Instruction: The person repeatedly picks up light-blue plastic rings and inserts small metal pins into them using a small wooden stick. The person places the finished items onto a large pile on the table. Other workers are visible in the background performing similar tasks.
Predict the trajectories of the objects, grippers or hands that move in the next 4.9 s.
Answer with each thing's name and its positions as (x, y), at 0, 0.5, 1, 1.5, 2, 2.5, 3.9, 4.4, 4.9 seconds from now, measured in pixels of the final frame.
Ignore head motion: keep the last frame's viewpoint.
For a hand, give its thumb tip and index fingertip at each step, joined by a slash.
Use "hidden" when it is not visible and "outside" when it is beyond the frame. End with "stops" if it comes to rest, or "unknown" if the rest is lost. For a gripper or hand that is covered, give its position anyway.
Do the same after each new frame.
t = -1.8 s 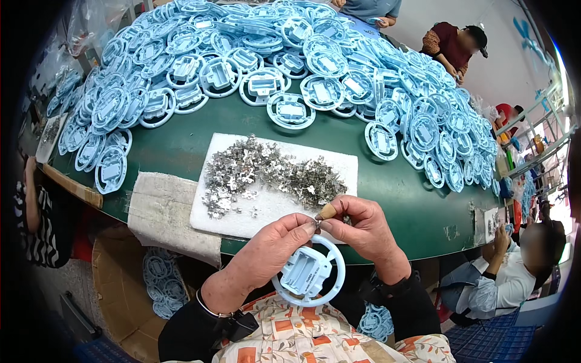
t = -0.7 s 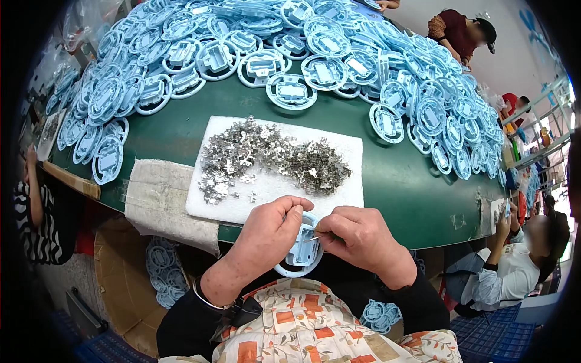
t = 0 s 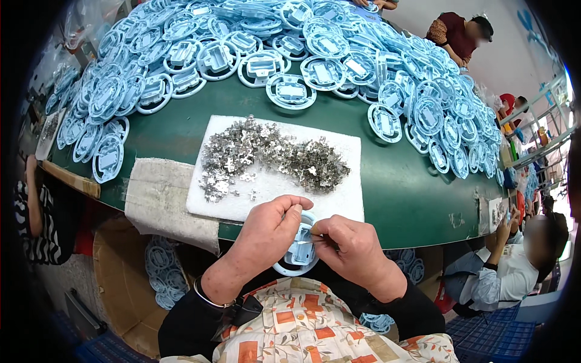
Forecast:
light-blue plastic ring: (296, 244) (300, 243) (313, 255) (281, 238) (242, 240) (136, 265) hidden hidden hidden
light-blue plastic ring: (290, 92) (290, 92) (290, 92) (290, 92) (290, 92) (290, 92) (324, 109) (332, 231) (297, 254)
thin stick tool: (316, 238) (333, 227) (349, 216) (328, 222) (346, 209) hidden (383, 214) (385, 219) (342, 211)
left hand: (297, 208)/(306, 208) (295, 206)/(308, 205) (304, 244)/(317, 213) (278, 216)/(310, 211) (216, 230)/(290, 219) (125, 264)/(148, 247) (328, 96)/(330, 95) (316, 221)/(328, 211) (291, 235)/(305, 234)
right hand: (319, 242)/(316, 231) (326, 226)/(324, 211) (327, 226)/(321, 231) (302, 234)/(309, 232) (322, 222)/(328, 225) (364, 217)/(367, 222) (380, 211)/(362, 210) (363, 233)/(352, 228) (336, 217)/(336, 205)

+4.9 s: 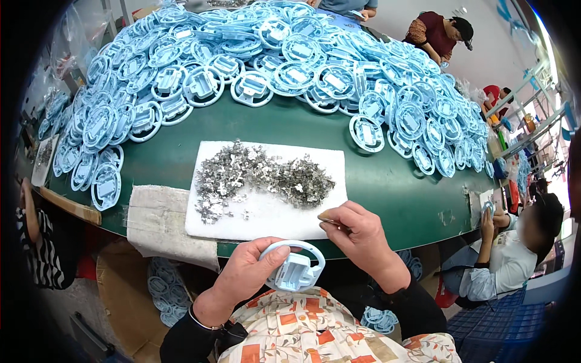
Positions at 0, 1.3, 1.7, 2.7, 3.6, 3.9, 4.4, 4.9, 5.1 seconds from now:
light-blue plastic ring: (291, 266) (295, 255) (290, 253) (305, 238) (297, 234) (298, 235) (299, 233) (312, 259) (296, 252)
thin stick tool: (330, 222) (337, 212) (316, 239) hidden (315, 232) (326, 237) (341, 235) (344, 227) (348, 223)
small metal pin: hidden (314, 228) (310, 244) hidden hidden hidden hidden hidden hidden
small metal pin: hidden hidden hidden (332, 260) (304, 232) hidden hidden hidden hidden
left hand: (284, 249)/(297, 247) (295, 231)/(303, 227) (282, 221)/(294, 216) (304, 241)/(298, 209) (304, 240)/(288, 210) (303, 240)/(287, 210) (303, 240)/(289, 209) (305, 247)/(311, 222) (285, 232)/(301, 221)
right hand: (325, 228)/(323, 217) (321, 232)/(321, 229) (316, 245)/(318, 239) (339, 258)/(337, 256) (322, 232)/(323, 228) (326, 237)/(323, 228) (328, 229)/(327, 218) (323, 235)/(313, 235) (321, 235)/(305, 227)

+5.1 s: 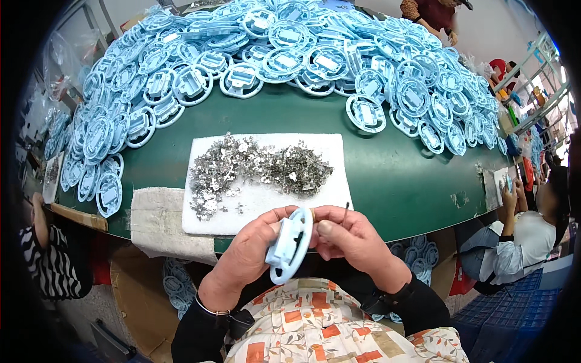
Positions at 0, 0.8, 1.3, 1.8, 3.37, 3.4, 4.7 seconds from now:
light-blue plastic ring: (290, 245) (299, 267) (259, 261) (259, 263) (284, 243) stops
thin stick tool: (346, 211) (349, 208) (245, 193) (226, 208) (289, 225) (290, 224) hidden
left hand: (278, 225)/(297, 212) (293, 259)/(299, 231) (254, 259)/(259, 236) (255, 256)/(261, 237) (270, 212)/(280, 205) stops
right hand: (316, 226)/(300, 218) (324, 221)/(319, 211) (254, 196)/(247, 185) (237, 211)/(236, 204) (297, 230)/(297, 221) (299, 231)/(297, 220) (327, 243)/(301, 224)

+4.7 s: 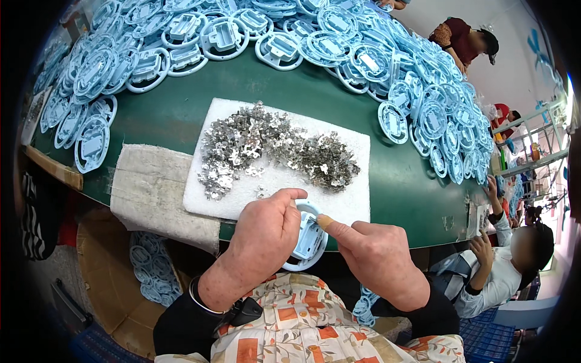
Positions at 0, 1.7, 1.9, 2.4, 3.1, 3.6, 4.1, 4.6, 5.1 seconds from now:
light-blue plastic ring: (301, 236) (310, 249) (311, 250) (307, 250) (331, 260) (300, 246) stops
thin stick tool: hidden (346, 220) (352, 213) (362, 212) (322, 186) (292, 166) (335, 183) (321, 194) hidden
left hand: (293, 201)/(300, 195) (317, 248)/(336, 232) (319, 241)/(336, 238) (318, 241)/(341, 233) (326, 238)/(329, 227) (298, 224)/(300, 225) (304, 229)/(304, 229) (298, 215)/(302, 223) (309, 214)/(308, 215)
right hand: (344, 244)/(325, 221) (330, 242)/(339, 226) (332, 242)/(345, 226) (338, 238)/(345, 227) (357, 254)/(349, 243) (298, 176)/(301, 168) (337, 191)/(337, 182) (319, 199)/(322, 191) (326, 216)/(328, 206)

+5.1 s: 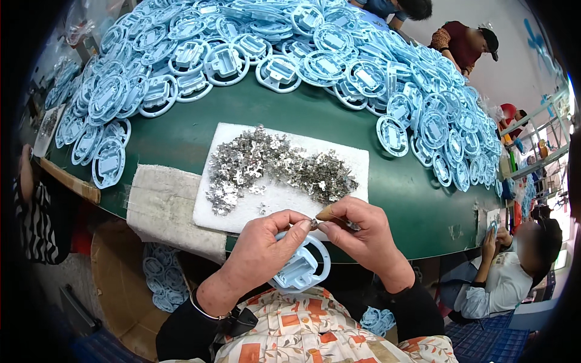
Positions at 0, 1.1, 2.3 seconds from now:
light-blue plastic ring: (300, 261) (301, 250) (222, 253)
thin stick tool: hidden (328, 244) (296, 208)
small metal pin: (314, 223) (321, 244) hidden
left hand: (307, 227)/(308, 229) (291, 225)/(301, 219) (195, 226)/(207, 214)
right hand: (324, 229)/(325, 219) (331, 248)/(334, 244) (304, 213)/(303, 205)

